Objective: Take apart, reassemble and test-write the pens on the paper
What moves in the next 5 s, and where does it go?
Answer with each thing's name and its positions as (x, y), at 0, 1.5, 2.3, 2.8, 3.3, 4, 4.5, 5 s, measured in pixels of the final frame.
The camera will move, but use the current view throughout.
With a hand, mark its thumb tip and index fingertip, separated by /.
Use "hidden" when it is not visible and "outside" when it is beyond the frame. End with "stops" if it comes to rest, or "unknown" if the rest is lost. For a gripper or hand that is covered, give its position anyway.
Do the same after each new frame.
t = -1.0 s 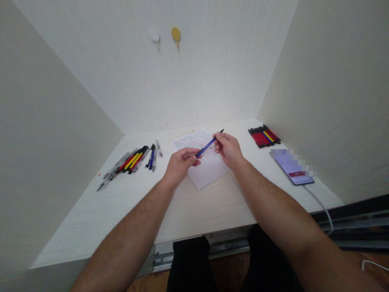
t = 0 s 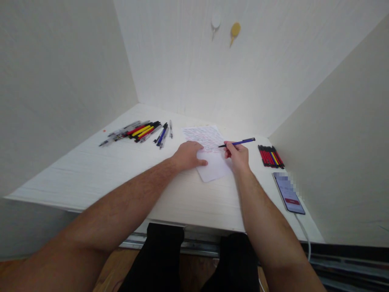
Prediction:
blue click pen with black grip: (238, 143) (217, 151) (219, 151) (218, 151) (221, 150) (220, 148) (221, 146) (240, 141)
left hand: (207, 163)/(203, 149) (204, 167)/(206, 146) (204, 167)/(206, 146) (204, 167)/(205, 146) (204, 167)/(205, 146) (214, 164)/(214, 156) (212, 161)/(213, 156) (209, 164)/(209, 159)
right hand: (226, 142)/(224, 143) (207, 154)/(205, 154) (210, 153)/(208, 154) (208, 154)/(206, 154) (212, 151)/(210, 153) (223, 149)/(222, 137) (222, 149)/(220, 139) (237, 150)/(240, 142)

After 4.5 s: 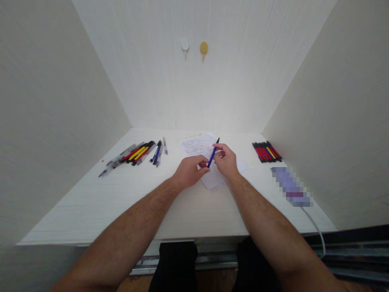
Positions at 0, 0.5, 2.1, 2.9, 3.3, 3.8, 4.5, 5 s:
blue click pen with black grip: (213, 153) (233, 144) (257, 154) stops
blue click pen (barrel): (157, 153) (157, 153) (157, 153) (160, 139) (207, 158) (213, 159) (210, 165) (210, 162)
left hand: (208, 169)/(209, 164) (207, 172)/(206, 167) (156, 157)/(157, 155) (161, 150)/(161, 148) (207, 163)/(204, 162) (210, 168)/(206, 165) (211, 166)/(212, 168) (211, 163)/(208, 164)
right hand: (216, 155)/(212, 146) (233, 153)/(233, 144) (228, 156)/(229, 156) (226, 156)/(226, 155) (216, 145)/(216, 149) (217, 142)/(221, 150) (219, 143)/(217, 147) (210, 155)/(212, 156)

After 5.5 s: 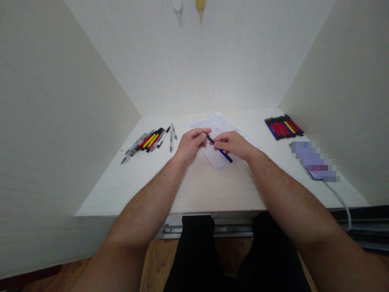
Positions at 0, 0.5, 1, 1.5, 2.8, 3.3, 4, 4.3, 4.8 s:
blue click pen (barrel): (221, 150) (220, 146) (221, 147) (220, 146) (227, 152) (229, 146) (222, 139) (218, 142) (211, 148)
black pen grip section: hidden hidden hidden hidden (195, 128) (215, 153) (220, 150) stops
thin ink refill: hidden hidden hidden hidden (211, 137) (222, 123) (227, 123) (244, 116) hidden
left hand: (208, 134)/(209, 131) (210, 134)/(204, 138) (208, 133)/(205, 135) (209, 133)/(205, 137) (189, 118)/(188, 124) (214, 145)/(211, 147) (217, 147)/(220, 145) (216, 148)/(218, 145) (211, 149)/(211, 151)
right hand: (215, 146)/(214, 148) (213, 148)/(217, 144) (213, 148)/(216, 144) (213, 148)/(215, 145) (214, 146)/(215, 144) (221, 132)/(222, 131) (222, 123)/(222, 130) (243, 108)/(239, 115) (229, 138)/(227, 142)

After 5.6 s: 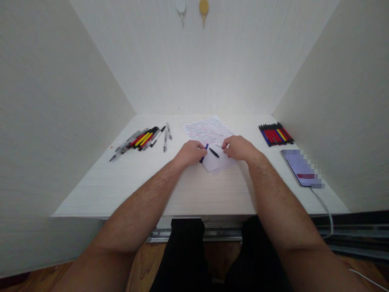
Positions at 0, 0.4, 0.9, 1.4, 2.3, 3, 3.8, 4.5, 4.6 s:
thin ink refill: hidden (223, 146) (225, 155) stops
left hand: (204, 153)/(205, 152) (206, 153)/(205, 150) (205, 151)/(206, 148) (191, 143)/(191, 144) (193, 146)/(191, 144) stops
right hand: (226, 151)/(223, 150) (225, 149)/(226, 148) (224, 143)/(226, 142) (237, 135)/(236, 135) (236, 135)/(234, 136) (236, 136)/(235, 137) stops

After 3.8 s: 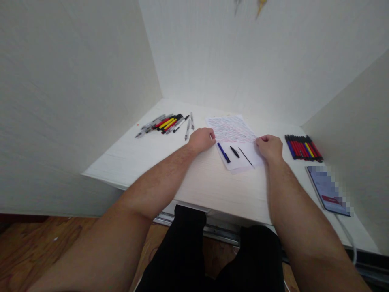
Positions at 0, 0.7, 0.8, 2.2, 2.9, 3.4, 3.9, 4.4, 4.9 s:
blue click pen (barrel): (224, 152) (224, 152) (224, 152) (225, 154) (218, 146) (231, 141) (231, 141) (227, 137) (229, 133)
thin ink refill: (246, 157) (246, 157) (246, 157) (246, 157) (246, 157) (246, 157) (246, 157) (246, 157) (243, 148)
left hand: (213, 140)/(213, 139) (213, 140)/(212, 139) (213, 140)/(213, 139) (225, 152)/(226, 153) (218, 148)/(221, 146) (222, 146)/(229, 144) (223, 145)/(229, 143) (223, 144)/(226, 140) (224, 138)/(228, 137)
right hand: (257, 140)/(257, 141) (256, 140)/(256, 142) (256, 140)/(256, 142) (231, 148)/(228, 145) (244, 133)/(242, 133) (240, 135)/(239, 133) (240, 136)/(238, 134) (242, 142)/(241, 139) (246, 152)/(244, 149)

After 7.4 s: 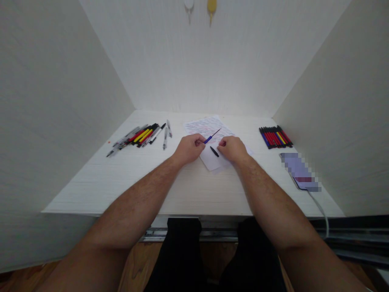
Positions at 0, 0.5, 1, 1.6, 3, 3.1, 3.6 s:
black pen grip section: (215, 151) (215, 151) (215, 151) (215, 151) (214, 148) (215, 147) (232, 127)
right hand: (220, 147)/(220, 147) (224, 146)/(222, 147) (225, 143)/(225, 145) (226, 128)/(228, 128) (213, 151)/(213, 147) (216, 149)/(214, 145) (232, 128)/(235, 127)

